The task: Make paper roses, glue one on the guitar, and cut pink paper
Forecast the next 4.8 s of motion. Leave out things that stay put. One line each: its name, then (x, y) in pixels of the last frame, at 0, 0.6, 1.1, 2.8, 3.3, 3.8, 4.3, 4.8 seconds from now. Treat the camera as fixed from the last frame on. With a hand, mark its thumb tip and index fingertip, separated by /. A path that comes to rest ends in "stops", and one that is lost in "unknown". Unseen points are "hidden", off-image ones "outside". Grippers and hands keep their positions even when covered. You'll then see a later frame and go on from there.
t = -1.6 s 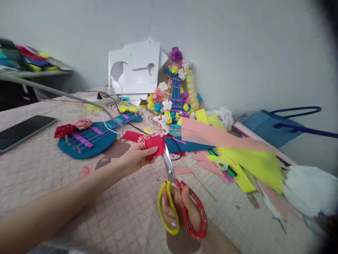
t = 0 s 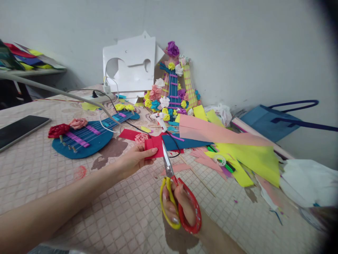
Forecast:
red and yellow scissors: (172, 182) (173, 182) (173, 181) (215, 142) (178, 163) (215, 150) (258, 148) (244, 149)
red paper piece: (154, 147) (156, 151) (155, 150) (161, 162) (164, 173) (196, 154) (229, 148) (219, 151)
left hand: (159, 151)/(157, 151) (162, 156)/(161, 154) (161, 155)/(161, 153) (166, 164)/(159, 168) (165, 175)/(161, 179) (168, 171)/(168, 169) (190, 168)/(187, 168) (199, 168)/(202, 161)
right hand: (181, 184)/(165, 198) (187, 182)/(165, 198) (180, 184)/(166, 196) (206, 144)/(212, 147) (167, 172)/(171, 168) (201, 155)/(205, 153) (234, 150)/(240, 150) (226, 152)/(230, 152)

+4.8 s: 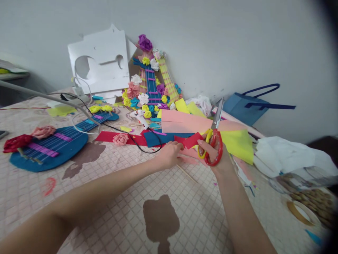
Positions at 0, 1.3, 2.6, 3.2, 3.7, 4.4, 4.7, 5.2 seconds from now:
red and yellow scissors: (213, 135) (156, 168) (157, 177) stops
red paper piece: (193, 140) (139, 171) hidden hidden hidden hidden hidden hidden
green utility knife: (200, 148) (200, 148) (200, 148) (200, 148) (204, 146) (208, 148) (226, 138) (192, 153)
left hand: (180, 159)/(183, 153) (138, 171)/(132, 172) (179, 157)/(180, 156) (183, 150)/(184, 150) (183, 150)/(184, 150) (183, 151)/(184, 151) stops
right hand: (198, 141)/(202, 140) (153, 174)/(158, 171) (190, 158)/(189, 159) (206, 150)/(205, 149) (210, 153)/(210, 151) (211, 152)/(212, 143) (225, 146)/(229, 141) (197, 156)/(196, 153)

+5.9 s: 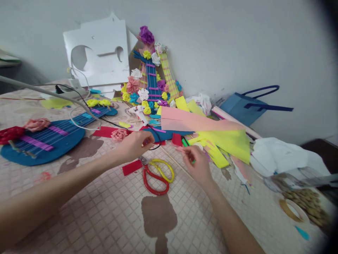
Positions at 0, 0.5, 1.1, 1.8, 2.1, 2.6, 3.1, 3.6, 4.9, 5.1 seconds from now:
red and yellow scissors: (153, 172) (149, 168) (149, 170) (147, 182) stops
red paper piece: (132, 167) (133, 167) (135, 158) (140, 163) (142, 162) (142, 164) (144, 164) (143, 165) (145, 160) (145, 160)
green utility knife: (186, 144) (188, 153) stops
left hand: (153, 145)/(153, 145) (129, 170)/(127, 167) (138, 161)/(134, 162) (144, 159)/(140, 162) (144, 158)/(139, 160) (142, 155)/(143, 157) (145, 162)/(142, 166) stops
right hand: (184, 155)/(182, 154) (156, 177)/(157, 166) (156, 178)/(156, 169) (143, 163)/(147, 165) (144, 162)/(149, 164) (149, 162)/(150, 161) (150, 159)/(147, 160) (146, 162)/(148, 166) (145, 164)/(150, 171) (145, 163)/(148, 168)

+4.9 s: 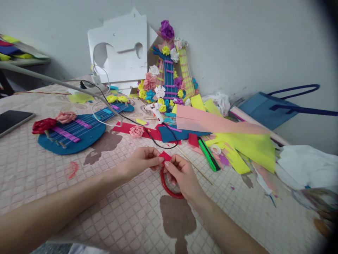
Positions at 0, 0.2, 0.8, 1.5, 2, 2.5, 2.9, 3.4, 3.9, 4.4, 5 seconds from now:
red paper piece: (165, 158) (165, 159) (167, 164) (166, 164) (165, 164) (165, 164) (166, 164) (167, 168) (164, 165) (164, 169) (161, 168)
left hand: (166, 160)/(161, 162) (166, 161)/(161, 164) (169, 158)/(165, 165) (168, 162)/(163, 168) (168, 163)/(162, 168) (168, 163)/(162, 168) (165, 163)/(161, 167) (167, 168)/(162, 171) (165, 164)/(160, 168) (165, 168)/(160, 172) (167, 162)/(160, 168)
right hand: (165, 162)/(170, 170) (166, 161)/(168, 167) (169, 159)/(171, 165) (168, 160)/(169, 166) (167, 161)/(169, 167) (167, 162)/(169, 168) (167, 164)/(171, 170) (171, 159)/(170, 168) (168, 162)/(170, 172) (167, 164)/(170, 171) (164, 166)/(168, 170)

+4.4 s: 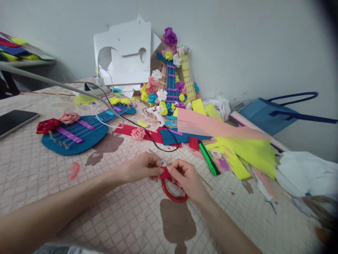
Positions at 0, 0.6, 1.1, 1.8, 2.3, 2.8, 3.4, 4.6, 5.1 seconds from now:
red and yellow scissors: (168, 181) (168, 181) (168, 181) (169, 173) (183, 158) (186, 159) (185, 159) (165, 176) (165, 176)
red paper piece: (165, 173) (162, 172) (161, 171) (153, 143) (155, 148) (166, 169) (165, 165) (151, 135) (151, 135)
left hand: (166, 171)/(161, 175) (168, 166)/(161, 171) (169, 164)/(164, 168) (155, 144)/(149, 145) (155, 149)/(151, 150) (168, 165)/(162, 169) (169, 165)/(163, 168) (148, 136)/(151, 138) (149, 136)/(151, 138)
right hand: (168, 167)/(171, 174) (165, 169)/(170, 174) (164, 173)/(169, 177) (174, 184)/(177, 176) (179, 173)/(178, 167) (169, 170)/(173, 166) (168, 167)/(172, 165) (157, 188)/(149, 182) (157, 188)/(149, 180)

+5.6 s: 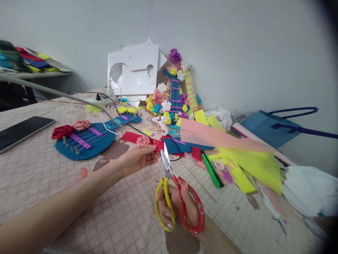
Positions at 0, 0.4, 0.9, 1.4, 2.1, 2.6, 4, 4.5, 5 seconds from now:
red and yellow scissors: (171, 183) (172, 183) (171, 184) (172, 183) (173, 183) (174, 182) (195, 164) (192, 163) (195, 165)
red paper piece: (158, 145) (157, 145) (157, 146) (158, 148) (159, 148) (159, 150) (166, 166) (169, 173) (161, 167)
left hand: (157, 149)/(157, 149) (156, 149)/(156, 150) (156, 149)/(156, 149) (160, 151)/(155, 154) (161, 151)/(155, 154) (161, 152)/(156, 155) (168, 167)/(162, 169) (171, 174)/(167, 178) (162, 165)/(159, 167)

